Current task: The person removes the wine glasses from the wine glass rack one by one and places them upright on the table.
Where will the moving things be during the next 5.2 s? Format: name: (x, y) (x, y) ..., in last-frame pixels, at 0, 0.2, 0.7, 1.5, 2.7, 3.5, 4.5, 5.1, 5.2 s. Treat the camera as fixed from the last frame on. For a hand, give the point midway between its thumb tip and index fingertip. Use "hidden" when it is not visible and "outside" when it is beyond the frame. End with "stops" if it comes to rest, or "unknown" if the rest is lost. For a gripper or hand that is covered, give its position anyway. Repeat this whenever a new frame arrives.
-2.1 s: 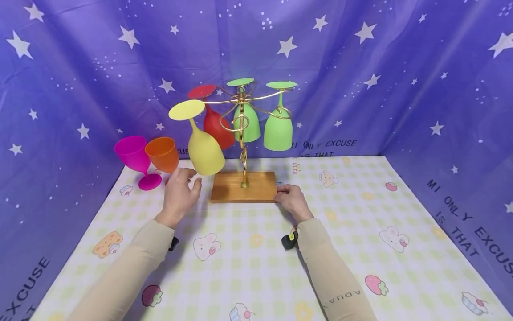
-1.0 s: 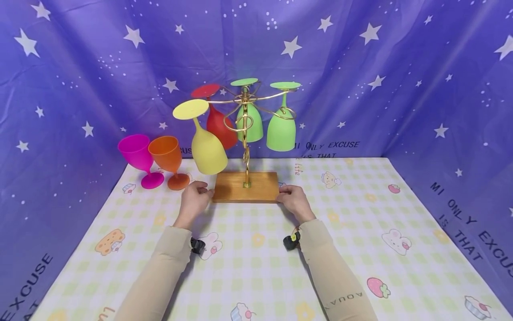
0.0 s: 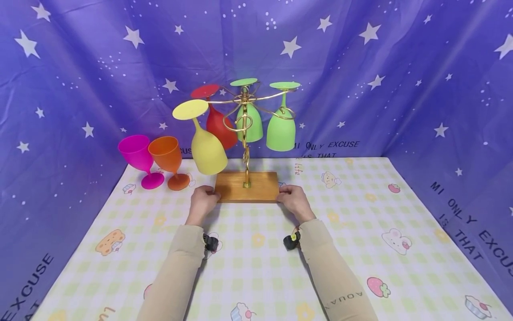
right hand: (284, 194) (285, 194) (284, 194) (285, 194) (311, 101) (300, 85) stops

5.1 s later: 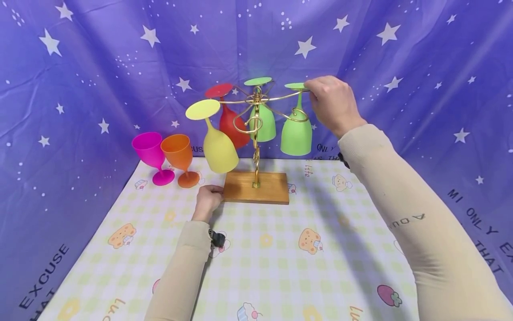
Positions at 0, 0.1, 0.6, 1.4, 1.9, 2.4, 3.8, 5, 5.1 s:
green plastic wine glass: (297, 128) (298, 127) (301, 127) (292, 121) (289, 120) (293, 119) (309, 131) (298, 157) (296, 160)
right hand: (317, 88) (318, 88) (322, 86) (307, 75) (304, 74) (310, 75) (339, 93) (329, 123) (329, 126)

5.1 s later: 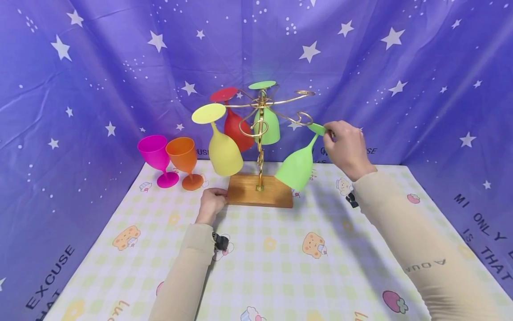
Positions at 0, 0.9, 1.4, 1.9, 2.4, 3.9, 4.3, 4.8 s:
green plastic wine glass: (300, 163) (290, 179) (285, 187) (284, 192) (283, 193) (281, 192) (277, 192) (269, 191)
left hand: (233, 197) (233, 197) (234, 197) (240, 193) (253, 203) (280, 204) (277, 202) (268, 198)
right hand: (333, 129) (327, 150) (324, 160) (323, 169) (326, 174) (318, 187) (314, 190) (306, 191)

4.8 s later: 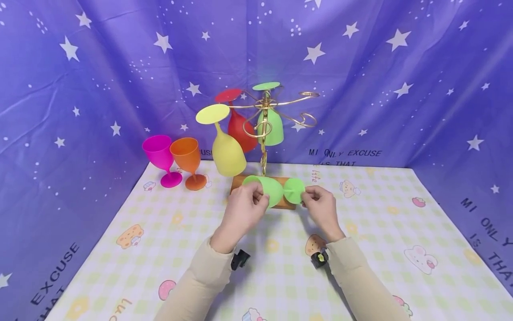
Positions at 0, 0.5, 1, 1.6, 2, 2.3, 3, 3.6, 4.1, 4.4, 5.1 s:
green plastic wine glass: (272, 192) (263, 189) (257, 190) (255, 192) (254, 195) (248, 198) (222, 199) (201, 196) (186, 187) (176, 185) (165, 180)
left hand: (271, 199) (263, 199) (260, 200) (260, 201) (258, 202) (253, 204) (229, 206) (209, 199) (192, 187) (183, 184) (170, 174)

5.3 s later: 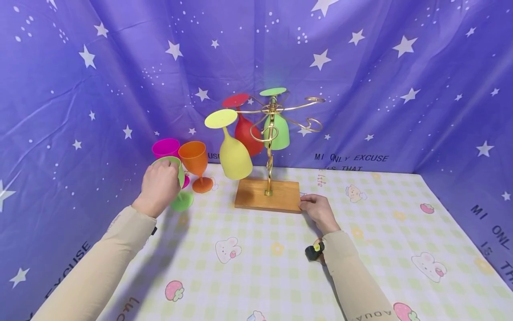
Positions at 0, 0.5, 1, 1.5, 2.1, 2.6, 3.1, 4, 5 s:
left hand: (177, 175) (179, 175) (181, 174) (182, 174) (190, 161) (203, 143) (212, 131) (224, 124) (226, 121)

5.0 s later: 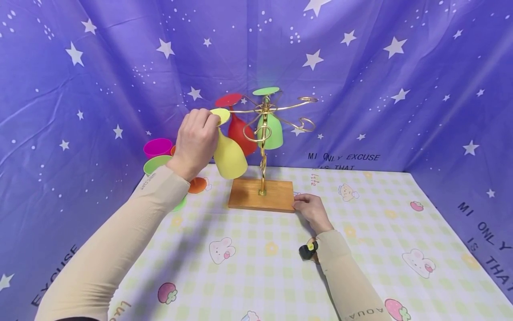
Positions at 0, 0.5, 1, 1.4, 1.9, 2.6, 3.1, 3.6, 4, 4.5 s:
yellow plastic wine glass: (227, 150) (229, 153) (232, 157) (236, 160) (237, 161) (234, 162) (230, 163) (229, 158) (233, 160) (242, 160)
left hand: (219, 121) (222, 123) (227, 127) (234, 130) (236, 131) (230, 134) (226, 127) (228, 120) (232, 122) (237, 123)

